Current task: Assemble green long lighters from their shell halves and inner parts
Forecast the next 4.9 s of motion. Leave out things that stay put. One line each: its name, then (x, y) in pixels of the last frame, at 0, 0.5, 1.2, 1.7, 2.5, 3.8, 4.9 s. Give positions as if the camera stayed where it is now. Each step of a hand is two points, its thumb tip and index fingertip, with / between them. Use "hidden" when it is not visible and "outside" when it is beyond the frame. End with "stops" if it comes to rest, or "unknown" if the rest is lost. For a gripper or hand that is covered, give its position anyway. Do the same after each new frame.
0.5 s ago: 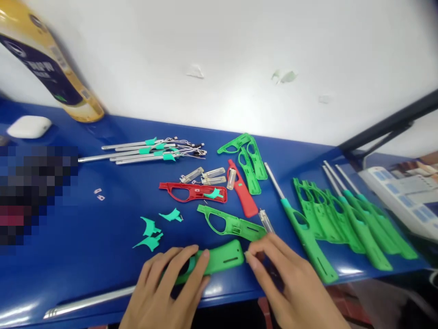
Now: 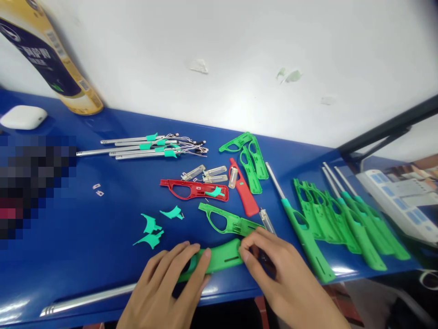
red and blue screwdriver: (266, 261) (263, 257) (263, 261) (264, 256) (269, 260) (264, 260) (268, 253)
right hand: (243, 248)/(244, 263) (241, 244)/(245, 262) (242, 247)/(244, 263) (242, 243)/(244, 256) (247, 248)/(247, 261) (241, 247)/(249, 266) (324, 226)/(326, 286)

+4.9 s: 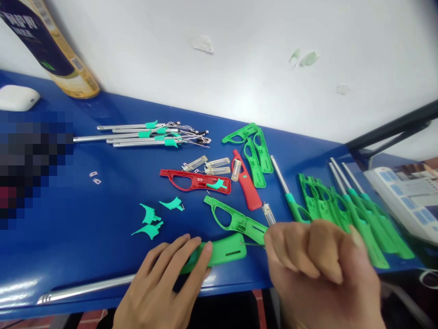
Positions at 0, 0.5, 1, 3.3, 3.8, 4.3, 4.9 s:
red and blue screwdriver: (274, 249) hidden hidden (279, 259) (285, 258) (283, 260) (287, 263)
left hand: (196, 266)/(211, 248) (197, 269)/(210, 248) (189, 277)/(210, 250) (193, 267)/(210, 250) (190, 268)/(210, 250) (192, 267)/(210, 249) (189, 270)/(209, 249)
right hand: (344, 224)/(336, 287) (327, 277)/(308, 312) (288, 304)/(244, 320) (283, 258)/(287, 244) (290, 263)/(303, 256) (303, 269)/(283, 249) (299, 271)/(291, 253)

